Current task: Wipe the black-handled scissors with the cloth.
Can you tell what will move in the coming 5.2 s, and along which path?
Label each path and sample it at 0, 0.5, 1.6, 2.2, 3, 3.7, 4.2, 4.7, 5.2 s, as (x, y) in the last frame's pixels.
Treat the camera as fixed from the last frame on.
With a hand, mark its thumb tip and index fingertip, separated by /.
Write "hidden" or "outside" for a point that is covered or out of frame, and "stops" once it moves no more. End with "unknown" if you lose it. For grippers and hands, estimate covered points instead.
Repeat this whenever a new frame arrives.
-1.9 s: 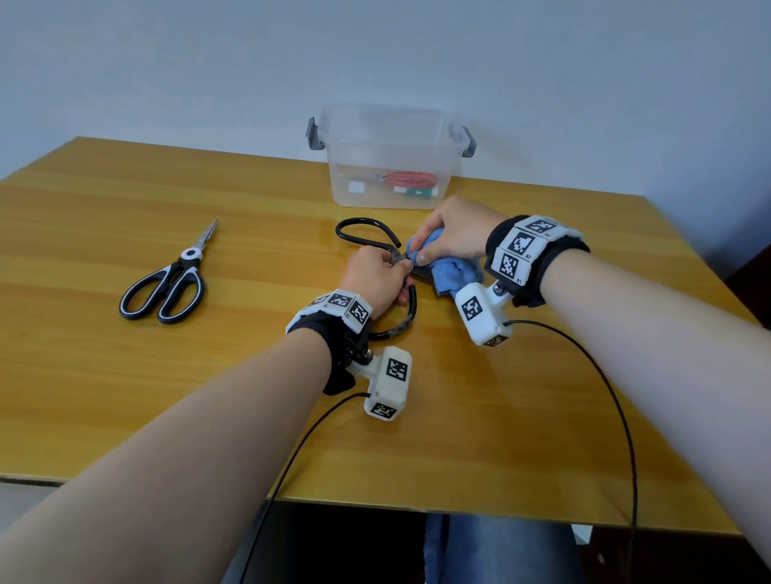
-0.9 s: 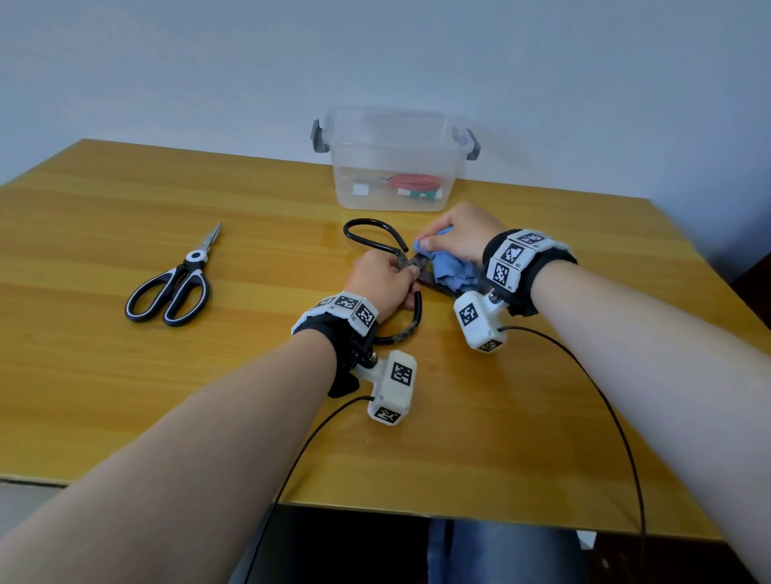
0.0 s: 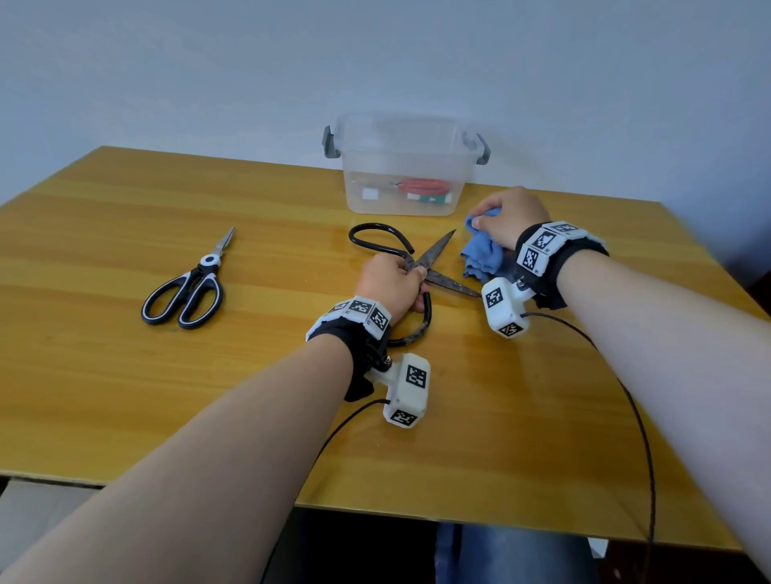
blue cloth: (482, 249) (428, 249) (422, 243) (411, 249) (449, 203) (418, 243) (446, 228) (491, 232) (436, 253)
right hand: (472, 220)/(467, 218) (433, 266)/(407, 241) (437, 249)/(416, 248) (426, 258)/(403, 250) (453, 214)/(443, 165) (429, 255)/(420, 241) (461, 224)/(455, 222) (508, 221)/(500, 203) (428, 273)/(444, 253)

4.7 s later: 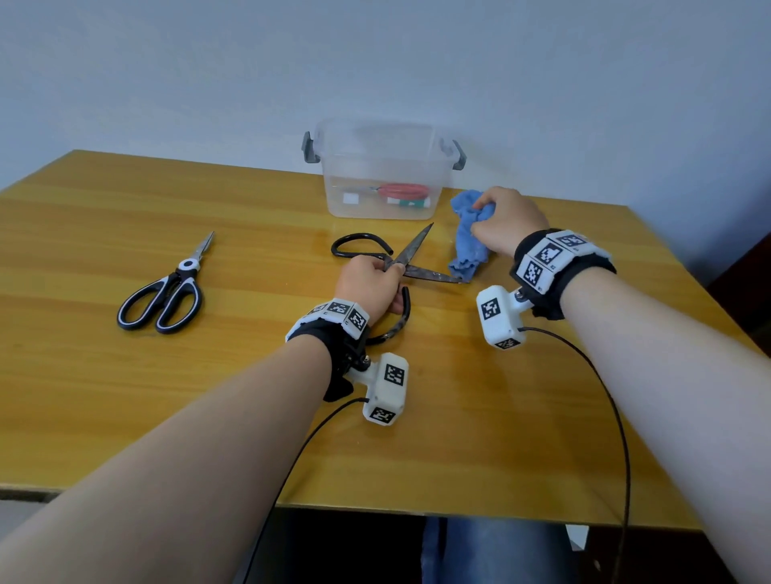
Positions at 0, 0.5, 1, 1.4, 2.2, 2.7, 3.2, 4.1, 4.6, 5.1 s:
blue cloth: (467, 235) (414, 255) (413, 263) (424, 274) (439, 265) (435, 281) (429, 270) (421, 267) (423, 278) (434, 260)
right hand: (483, 225)/(475, 207) (407, 275)/(422, 256) (400, 282)/(410, 266) (420, 286)/(432, 275) (425, 257)/(453, 251) (426, 287)/(454, 271) (408, 272)/(443, 264) (413, 270)/(418, 274) (410, 281)/(417, 270) (429, 257)/(433, 249)

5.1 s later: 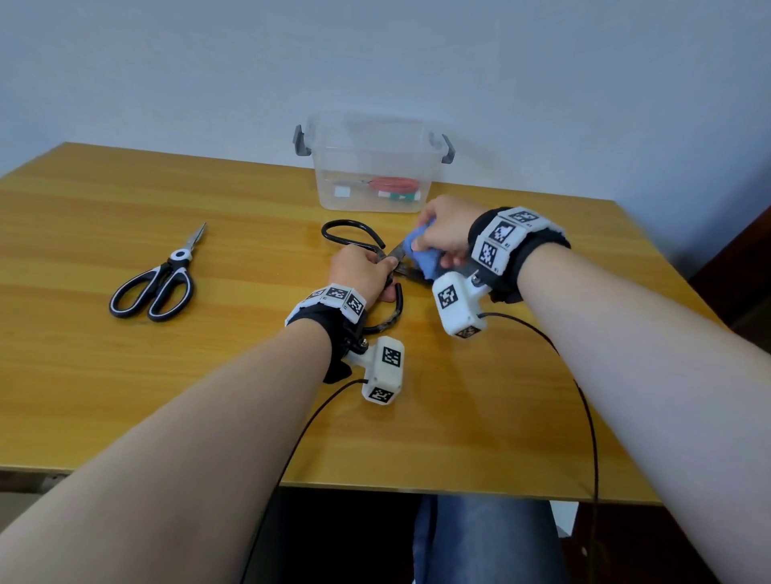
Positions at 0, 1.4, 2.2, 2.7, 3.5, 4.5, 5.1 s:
black-handled metal scissors: (393, 260) (387, 259) (391, 259) (389, 260) (373, 246) (373, 187) (391, 200)
blue cloth: (423, 250) (410, 250) (451, 253) (415, 251) (468, 253) (407, 200) (411, 213)
left hand: (391, 256)/(387, 276) (389, 257)/(387, 276) (391, 255)/(386, 263) (390, 256)/(388, 275) (372, 243)/(365, 251) (372, 184)/(370, 195) (389, 201)/(387, 210)
right hand: (417, 247)/(421, 240) (398, 263)/(414, 252) (450, 250)/(458, 243) (406, 265)/(431, 269) (463, 270)/(476, 264) (401, 192)/(392, 197) (406, 205)/(401, 211)

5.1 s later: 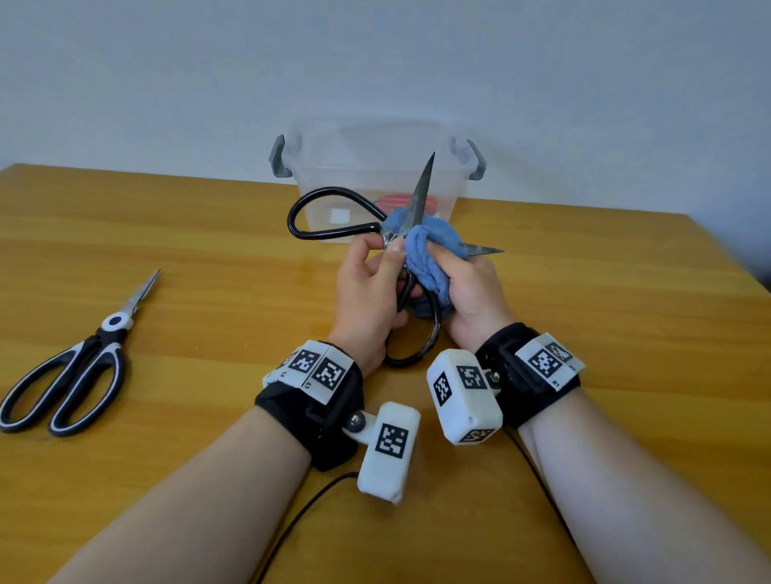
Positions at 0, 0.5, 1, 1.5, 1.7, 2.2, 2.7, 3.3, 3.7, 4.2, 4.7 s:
black-handled metal scissors: (399, 238) (394, 233) (378, 227) (365, 223) (368, 225) (366, 227) (377, 225) (370, 227) (410, 238) (410, 238) (385, 229)
blue cloth: (428, 254) (451, 254) (425, 253) (439, 252) (422, 246) (434, 243) (450, 210) (413, 252) (431, 265) (459, 251) (429, 246)
left hand: (396, 241)/(394, 252) (386, 233)/(381, 245) (373, 229)/(364, 244) (358, 225)/(354, 241) (362, 227)/(358, 241) (361, 226)/(362, 246) (374, 226)/(372, 247) (366, 228)/(359, 247) (405, 248)/(408, 260) (403, 242)/(396, 261) (381, 233)/(383, 252)
right hand: (421, 244)/(413, 252) (459, 225)/(444, 238) (414, 231)/(381, 253) (459, 221)/(436, 236) (414, 269)/(393, 259) (445, 233)/(415, 238) (456, 227)/(444, 219) (407, 244)/(390, 255) (424, 241)/(415, 250) (458, 225)/(448, 231) (437, 224)/(410, 252)

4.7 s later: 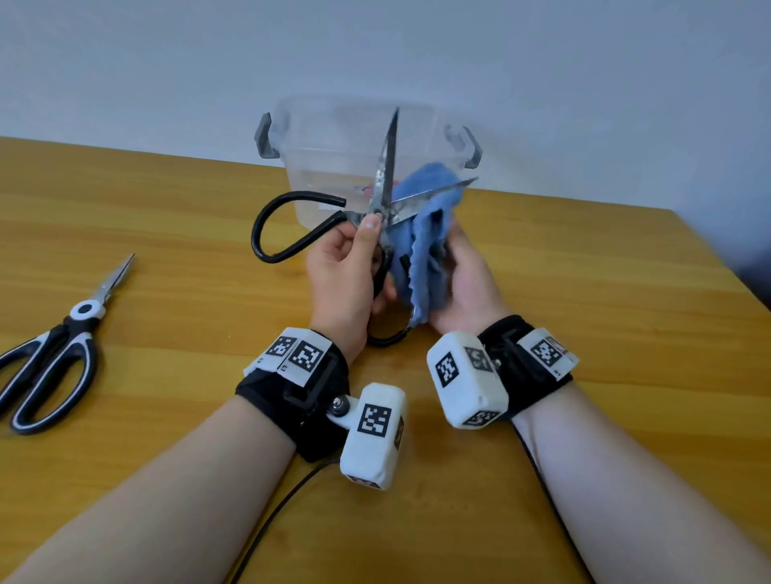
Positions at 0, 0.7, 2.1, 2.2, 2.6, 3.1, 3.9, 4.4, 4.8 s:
black-handled metal scissors: (378, 217) (404, 227) (383, 220) (373, 217) (352, 210) (409, 239) (427, 258) (415, 244) (421, 263)
blue cloth: (424, 236) (431, 241) (461, 239) (457, 250) (433, 271) (434, 252) (455, 243) (476, 237) (442, 256)
left hand: (374, 221)/(376, 241) (396, 232)/(396, 253) (378, 222)/(367, 244) (369, 217)/(364, 238) (349, 212)/(355, 207) (405, 250)/(409, 225) (418, 264)/(433, 259) (406, 254)/(412, 248) (419, 265)/(433, 260)
right hand: (433, 213)/(404, 242) (432, 224)/(422, 233) (470, 213)/(449, 221) (459, 226)/(449, 237) (432, 240)/(415, 244) (433, 238)/(409, 247) (456, 221)/(440, 225) (497, 213)/(471, 227) (434, 238)/(423, 244)

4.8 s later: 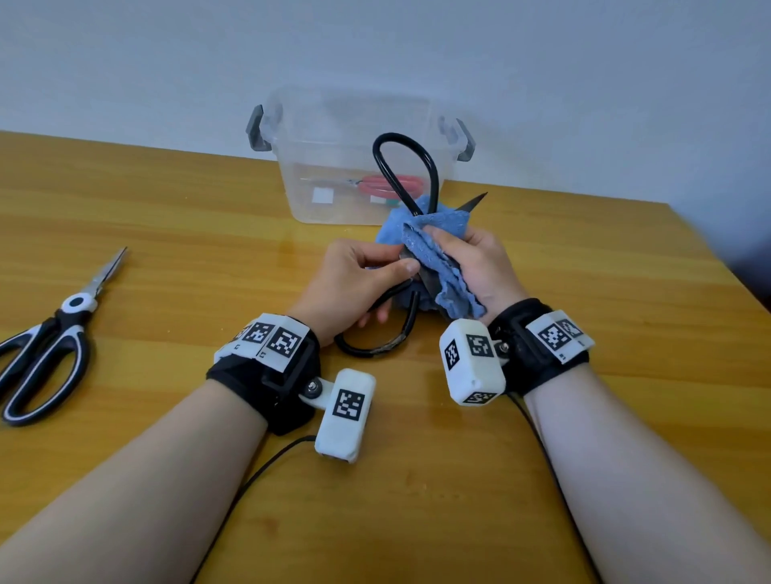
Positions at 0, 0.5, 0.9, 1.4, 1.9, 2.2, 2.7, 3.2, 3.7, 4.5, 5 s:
black-handled metal scissors: (413, 255) (424, 253) (408, 235) (415, 254) (416, 244) (399, 229) (361, 203) (365, 202) (400, 234) (372, 209) (408, 252)
blue cloth: (435, 249) (460, 243) (476, 225) (437, 247) (504, 231) (427, 252) (416, 251) (468, 222) (425, 256) (461, 222) (429, 237)
left hand: (412, 258)/(425, 252) (412, 260)/(422, 256) (398, 244)/(407, 245) (410, 256)/(423, 252) (405, 251)/(414, 254) (394, 234)/(403, 233) (355, 210)/(357, 206) (358, 213)/(360, 213) (396, 241)/(391, 259) (363, 218)/(372, 223) (401, 257)/(412, 269)
right hand: (427, 230)/(416, 237) (461, 212)/(448, 219) (490, 186)/(448, 203) (433, 226)/(424, 231) (522, 204)/(488, 205) (422, 230)/(412, 247) (407, 254)/(404, 262) (484, 192)/(453, 208) (415, 253)/(402, 247) (475, 196)/(452, 209) (412, 241)/(404, 237)

